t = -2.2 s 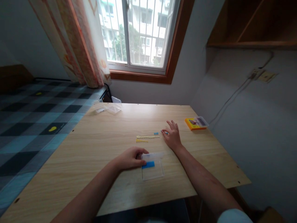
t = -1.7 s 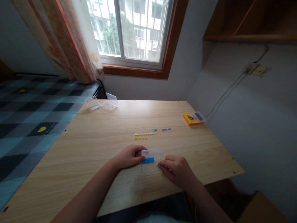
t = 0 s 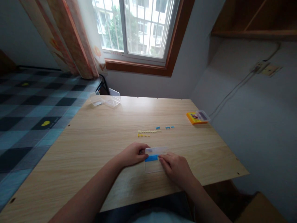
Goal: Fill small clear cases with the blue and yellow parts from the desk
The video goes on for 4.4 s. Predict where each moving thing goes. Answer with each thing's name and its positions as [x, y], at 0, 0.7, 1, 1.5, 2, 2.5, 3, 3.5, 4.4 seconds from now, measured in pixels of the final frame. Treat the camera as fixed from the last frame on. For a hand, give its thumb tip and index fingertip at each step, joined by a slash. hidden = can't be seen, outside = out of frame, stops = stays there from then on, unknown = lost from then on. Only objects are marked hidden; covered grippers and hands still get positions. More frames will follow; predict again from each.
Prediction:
small blue part: [160, 128] [160, 128] [160, 128] [160, 128] [160, 128] [159, 128] [162, 127] [169, 128] [159, 157]
right hand: [161, 159]/[158, 160] [161, 158]/[159, 161] [163, 158]/[160, 161] [163, 158]/[160, 161] [169, 131]/[168, 133] [161, 125]/[161, 127] [163, 126]/[163, 128] [170, 128]/[170, 130] [162, 159]/[161, 162]

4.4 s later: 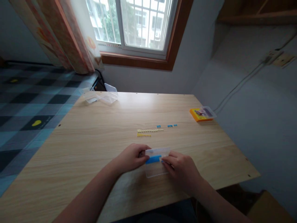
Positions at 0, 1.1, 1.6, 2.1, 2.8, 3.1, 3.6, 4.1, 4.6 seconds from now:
right hand: [165, 162]/[163, 165] [165, 163]/[161, 164] [164, 162]/[160, 161] [163, 162]/[162, 166] [164, 162]/[160, 161] [163, 162]/[159, 161] [164, 162]/[160, 164] [165, 161]/[161, 163] [171, 128]/[169, 128]

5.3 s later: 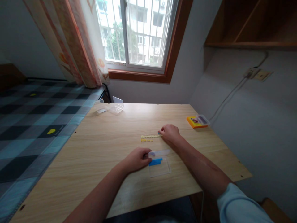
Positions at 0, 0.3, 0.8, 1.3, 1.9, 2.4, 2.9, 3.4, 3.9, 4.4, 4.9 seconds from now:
small blue part: [161, 133] [161, 133] [162, 132] [177, 146] [163, 162] [164, 165] [162, 161] stops
right hand: [160, 131]/[162, 132] [162, 131]/[163, 132] [163, 131]/[163, 132] [177, 146]/[176, 148] [165, 165]/[168, 170] [167, 168]/[166, 172] [165, 164]/[162, 166] [165, 163]/[163, 165] [164, 163]/[162, 166] stops

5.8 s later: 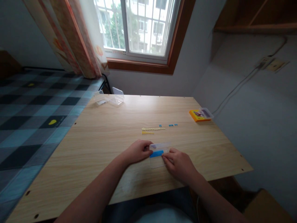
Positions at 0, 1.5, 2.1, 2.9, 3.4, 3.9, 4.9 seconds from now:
small blue part: [161, 126] [161, 125] [164, 126] [167, 156] [164, 154] [165, 156] [163, 154]
right hand: [164, 157]/[162, 160] [162, 124]/[162, 125] [165, 124]/[165, 126] [169, 157]/[169, 161] [167, 155]/[168, 160] [167, 157]/[169, 164] [165, 155]/[167, 162]

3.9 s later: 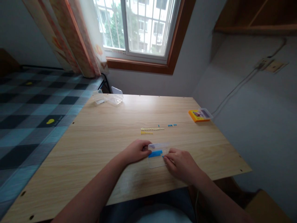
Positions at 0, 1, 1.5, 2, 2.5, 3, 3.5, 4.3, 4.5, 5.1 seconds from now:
small blue part: [159, 126] [159, 126] [159, 126] [159, 126] [159, 126] [159, 126] [159, 125] [168, 159] [164, 155] [164, 155]
right hand: [166, 157]/[168, 164] [164, 155]/[166, 162] [164, 156]/[166, 163] [163, 155]/[166, 163] [164, 157]/[167, 165] [166, 125]/[166, 127] [158, 124]/[161, 124] [171, 159]/[168, 162] [166, 155]/[166, 160] [169, 158]/[165, 159]

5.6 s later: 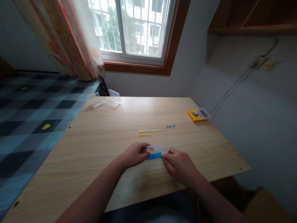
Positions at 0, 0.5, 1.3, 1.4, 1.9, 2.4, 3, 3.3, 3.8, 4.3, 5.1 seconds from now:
small clear hinged case: [157, 157] [157, 157] [157, 156] [157, 157] [157, 157] [157, 157] [158, 157] [158, 156] [158, 156] [159, 153] [160, 148]
small blue part: [167, 127] [167, 127] [167, 127] [167, 127] [167, 127] [167, 126] [178, 175] hidden hidden hidden hidden
left hand: [148, 154]/[149, 155] [148, 154]/[149, 156] [148, 153]/[149, 155] [148, 153]/[149, 155] [148, 153]/[150, 154] [148, 153]/[150, 154] [148, 153]/[149, 155] [150, 153]/[149, 155] [152, 153]/[149, 154] [154, 152]/[152, 150] [154, 152]/[153, 143]
right hand: [165, 159]/[162, 161] [165, 159]/[163, 162] [182, 134]/[176, 128] [183, 125]/[177, 119] [168, 127]/[166, 125] [168, 127]/[166, 127] [181, 147]/[179, 147] [184, 148]/[181, 147] [182, 147]/[180, 148] [183, 145]/[181, 147] [203, 161]/[196, 157]

